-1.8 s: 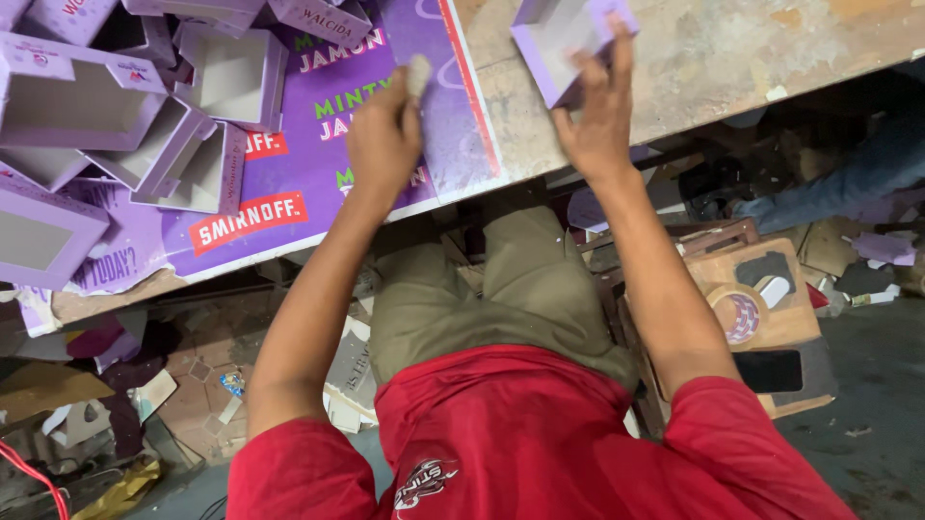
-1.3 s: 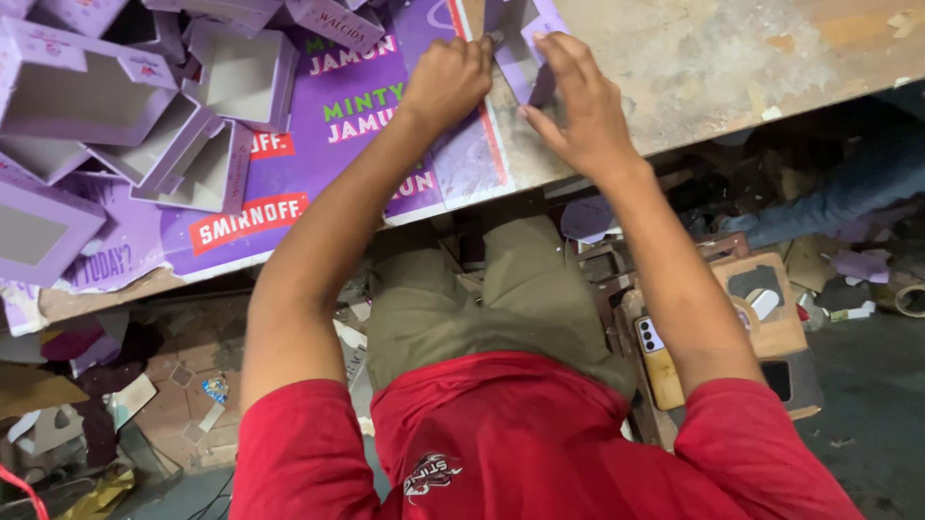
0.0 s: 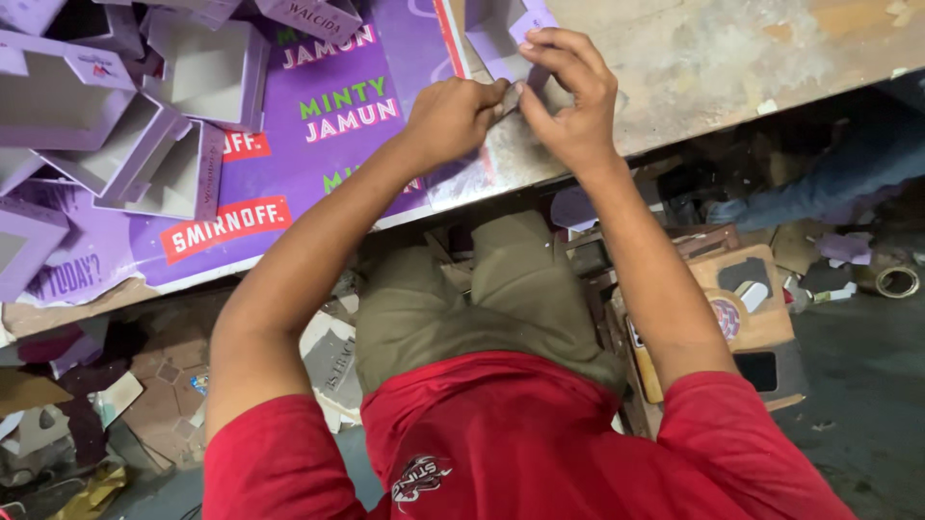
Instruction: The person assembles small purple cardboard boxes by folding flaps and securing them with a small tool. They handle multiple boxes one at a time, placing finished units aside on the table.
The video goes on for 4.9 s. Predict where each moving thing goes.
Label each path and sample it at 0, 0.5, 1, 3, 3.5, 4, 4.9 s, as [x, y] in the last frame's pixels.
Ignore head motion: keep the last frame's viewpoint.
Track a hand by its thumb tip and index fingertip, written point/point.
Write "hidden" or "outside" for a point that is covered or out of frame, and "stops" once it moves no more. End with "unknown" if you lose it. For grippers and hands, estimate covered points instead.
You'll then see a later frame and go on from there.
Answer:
small purple cardboard box: [509, 35] [550, 44] [560, 44] hidden hidden hidden hidden
small flat whitish tool: [507, 100] [471, 79] [432, 56] [418, 35] [410, 32] [429, 45] [429, 59]
left hand: [491, 112]/[502, 98] [439, 87]/[439, 52] [417, 95]/[411, 66] [416, 79]/[407, 59] [409, 77]/[402, 60] [423, 85]/[413, 61] [420, 78]/[414, 78]
right hand: [526, 82]/[528, 47] [583, 53]/[619, 6] [544, 85]/[550, 73] unknown

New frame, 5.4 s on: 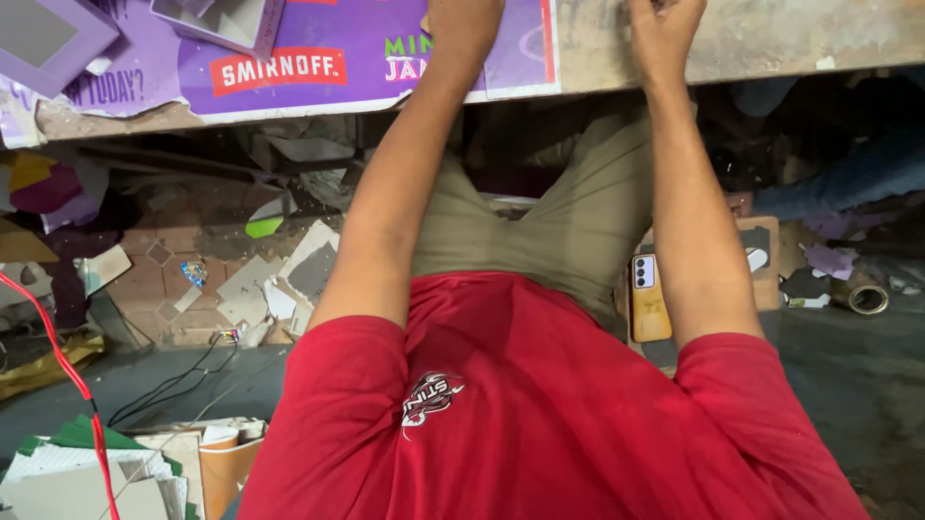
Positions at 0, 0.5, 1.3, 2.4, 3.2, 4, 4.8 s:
right hand: outside outside/[643, 8] [636, 2]/outside [608, 28]/[611, 22] [597, 43]/[606, 33] outside outside

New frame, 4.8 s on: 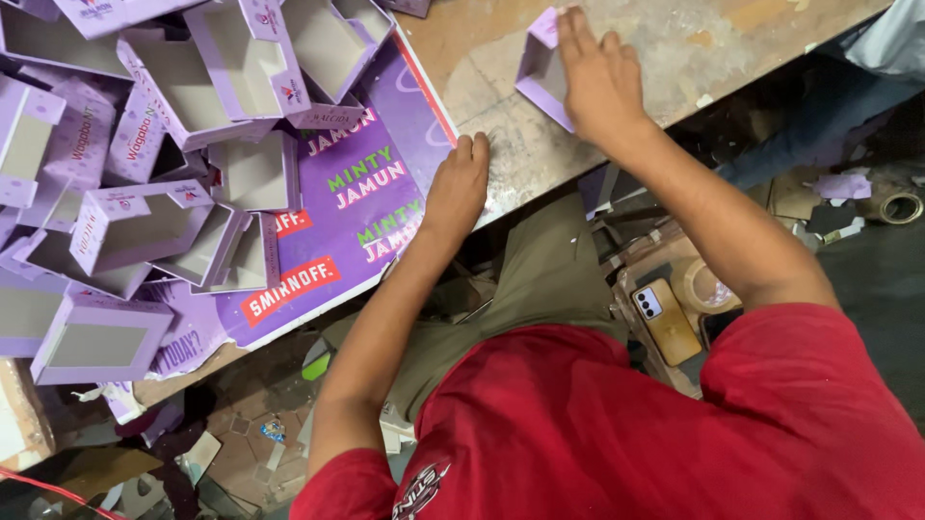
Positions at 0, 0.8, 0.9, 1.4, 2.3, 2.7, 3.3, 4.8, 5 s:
small purple cardboard box: [549, 69] [547, 55] [549, 49] [545, 47] [546, 54] [536, 90] [520, 102] [517, 86] [516, 85]
small flat whitish tool: hidden hidden [552, 126] hidden hidden [535, 163] hidden [448, 82] [456, 78]
left hand: [475, 172]/[479, 145] [526, 129]/[530, 107] [539, 142]/[549, 117] [503, 102]/[508, 70] [498, 107]/[508, 70] [521, 175]/[531, 153] [455, 84]/[460, 59] [438, 101]/[438, 68] [442, 97]/[448, 64]
right hand: [585, 85]/[564, 18] [556, 81]/[544, 25] [554, 78]/[545, 19] [556, 79]/[540, 23] [547, 79]/[536, 21] [567, 71]/[567, 29] [500, 146]/[564, 73] [499, 144]/[550, 81] [499, 146]/[548, 84]

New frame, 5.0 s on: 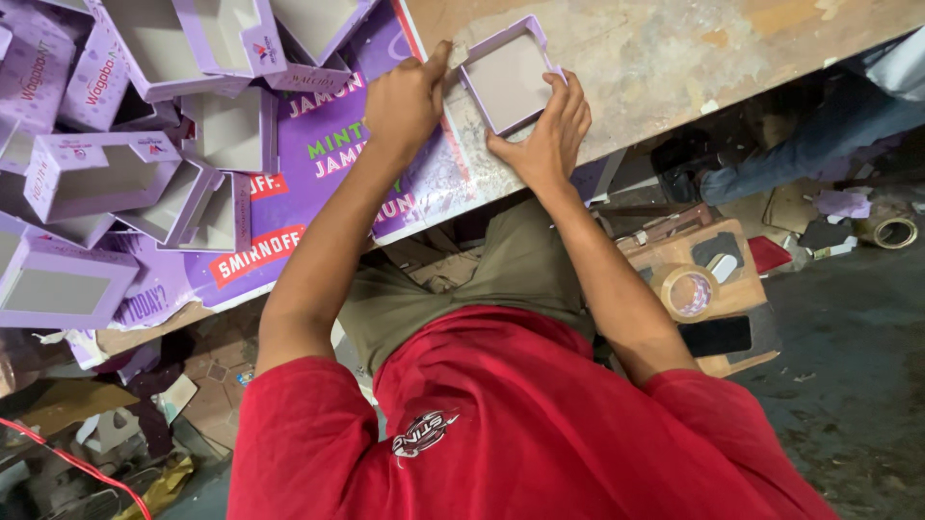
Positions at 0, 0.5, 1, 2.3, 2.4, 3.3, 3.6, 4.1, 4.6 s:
small purple cardboard box: [512, 77] [512, 77] [511, 72] [506, 110] [507, 109] [496, 86] [492, 100] [487, 99] [493, 103]
small flat whitish tool: [454, 58] [492, 117] [502, 114] [485, 50] [492, 47] [527, 126] [475, 22] [510, 140] [505, 97]
left hand: [438, 77]/[447, 42] [476, 134]/[487, 102] [488, 135]/[493, 99] [470, 68]/[477, 34] [475, 62]/[482, 29] [503, 135]/[522, 110] [461, 45]/[465, 8] [491, 153]/[503, 121] [489, 125]/[502, 87]
right hand: [494, 134]/[551, 75] [494, 136]/[552, 75] [495, 132]/[552, 73] [517, 143]/[502, 134] [515, 142]/[502, 131] [507, 139]/[502, 134] [504, 139]/[495, 134] [503, 142]/[499, 138] [512, 148]/[505, 140]

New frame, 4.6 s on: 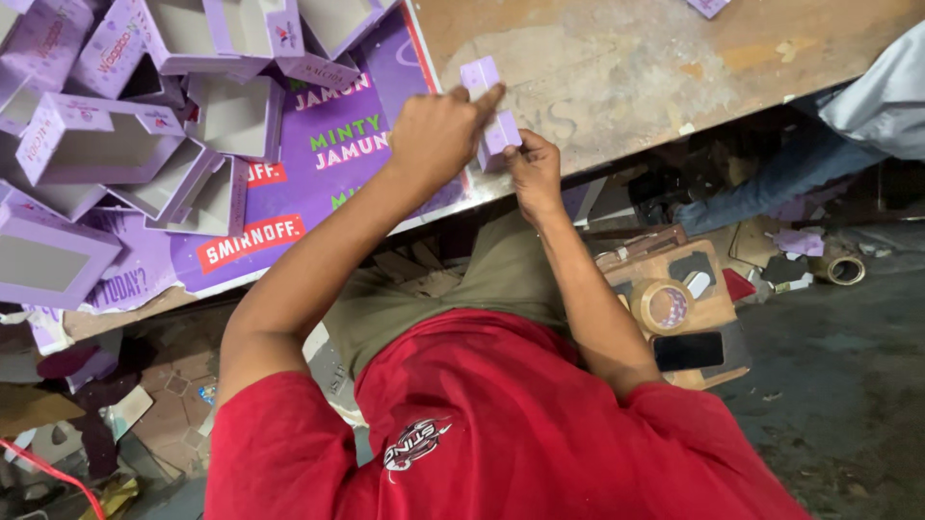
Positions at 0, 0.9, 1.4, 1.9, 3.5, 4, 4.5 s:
small flat whitish tool: [504, 98] [488, 115] [449, 91] [481, 125] [372, 97] [368, 99] [357, 105]
left hand: [489, 124]/[502, 90] [469, 129]/[481, 99] [434, 106]/[439, 81] [464, 150]/[473, 113] [372, 131]/[354, 99] [383, 133]/[357, 105] [367, 129]/[335, 107]
right hand: [506, 151]/[499, 145] [480, 157]/[486, 150] [485, 166]/[533, 92] [485, 156]/[536, 96] unknown

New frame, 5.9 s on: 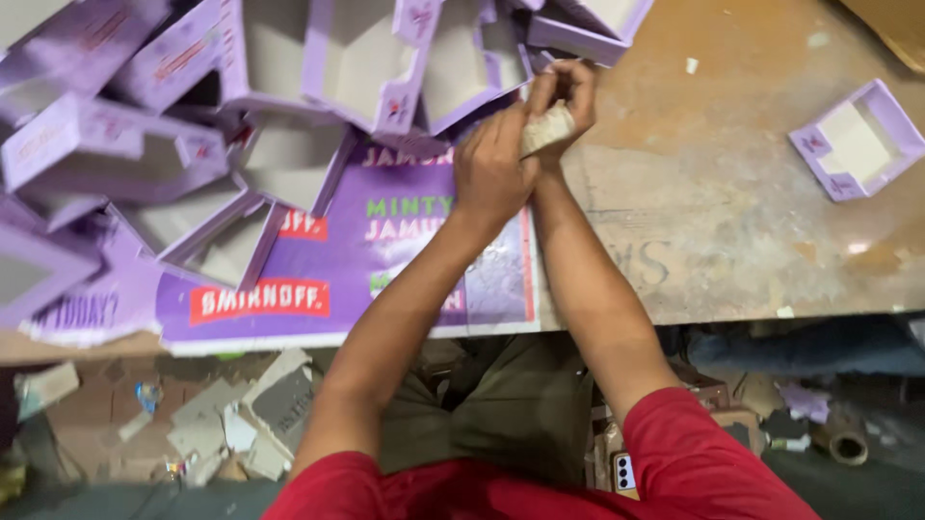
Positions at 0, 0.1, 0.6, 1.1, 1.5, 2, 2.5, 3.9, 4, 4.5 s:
small flat whitish tool: [546, 130] [566, 143] [501, 102] [504, 106] [505, 95] [508, 94] [501, 103] [495, 112] [488, 119] [492, 131]
left hand: [526, 147]/[527, 106] [540, 129]/[545, 87] [514, 82]/[513, 76] [523, 85]/[520, 80] [522, 88]/[520, 75] [517, 95]/[514, 72] [513, 99]/[510, 77] [509, 93]/[498, 73] [510, 93]/[504, 73] [510, 102]/[506, 85]
right hand: [549, 77]/[553, 69] [536, 78]/[545, 72] [530, 70]/[538, 72] [532, 69]/[538, 71] [530, 71]/[538, 71] [528, 71]/[537, 71] stops

